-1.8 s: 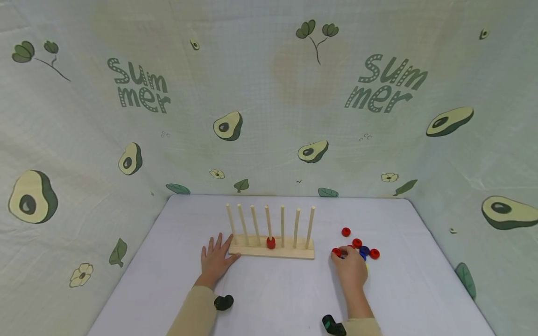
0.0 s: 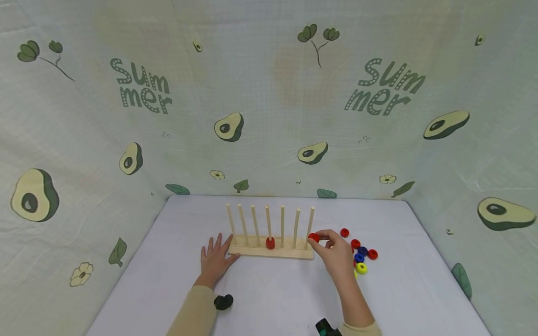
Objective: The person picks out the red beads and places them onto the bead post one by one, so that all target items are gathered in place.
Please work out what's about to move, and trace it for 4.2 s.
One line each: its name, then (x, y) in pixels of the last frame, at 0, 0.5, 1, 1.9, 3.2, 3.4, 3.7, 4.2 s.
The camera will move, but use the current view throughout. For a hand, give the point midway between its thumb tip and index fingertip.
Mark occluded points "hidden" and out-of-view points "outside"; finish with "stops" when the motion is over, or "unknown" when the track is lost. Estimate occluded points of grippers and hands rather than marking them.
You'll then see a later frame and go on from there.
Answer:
red bead: (314, 238) (304, 229) (292, 218) (276, 210) (271, 207) (270, 206) stops
right hand: (315, 240) (305, 232) (291, 222) (275, 214) (270, 208) (269, 208) stops

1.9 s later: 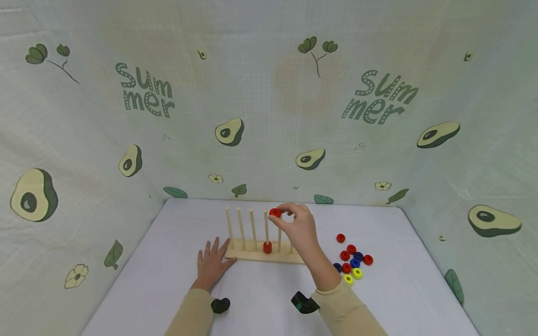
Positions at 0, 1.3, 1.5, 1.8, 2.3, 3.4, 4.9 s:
red bead: (275, 213) (269, 210) stops
right hand: (274, 216) (269, 211) stops

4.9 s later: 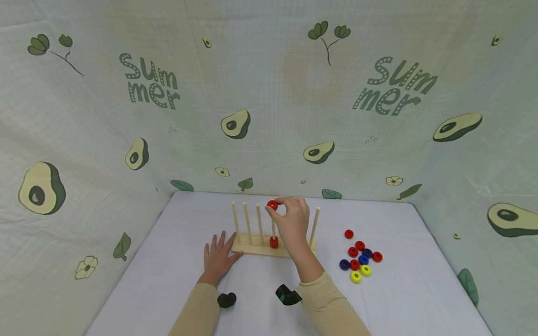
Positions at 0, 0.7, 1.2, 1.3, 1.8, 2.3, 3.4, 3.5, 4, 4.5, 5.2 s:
red bead: (272, 205) (272, 207) (272, 208) (272, 208) (274, 236) stops
right hand: (271, 206) (271, 208) (271, 209) (271, 209) (271, 210) (274, 210) (300, 226) (303, 228) (316, 238) (331, 247) (346, 254)

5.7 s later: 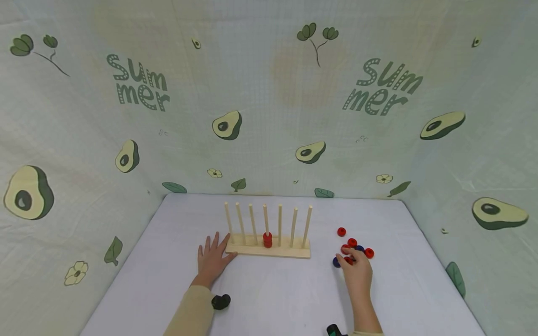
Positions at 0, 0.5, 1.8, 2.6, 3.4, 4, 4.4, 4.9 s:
red bead: (348, 260) (348, 260) (347, 261) (348, 259) (335, 253) (321, 243) (313, 235) (303, 228)
right hand: (344, 255) (352, 261) (353, 265) (353, 263) (340, 257) (325, 245) (317, 238) (307, 230)

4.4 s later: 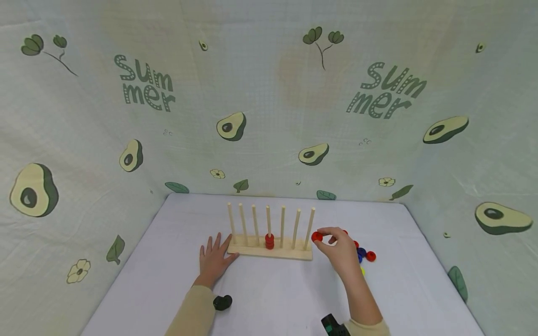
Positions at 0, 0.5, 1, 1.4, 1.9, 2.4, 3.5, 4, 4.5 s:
red bead: (317, 237) (307, 229) (298, 223) (290, 217) (280, 215) (275, 213) (269, 205) stops
right hand: (320, 239) (310, 232) (300, 225) (292, 220) (281, 218) (276, 215) (269, 208) stops

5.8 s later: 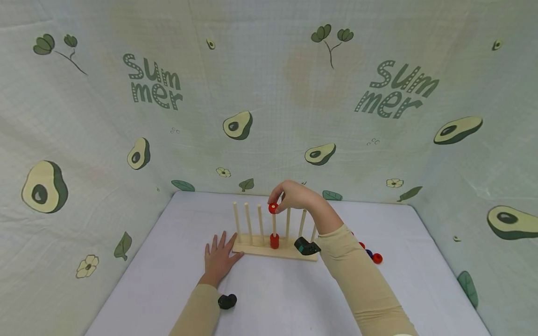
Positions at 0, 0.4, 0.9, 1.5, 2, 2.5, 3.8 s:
red bead: (273, 208) (274, 209) (274, 211) (276, 233) stops
right hand: (273, 211) (274, 212) (274, 214) (275, 214) (281, 211) (294, 209) (330, 223)

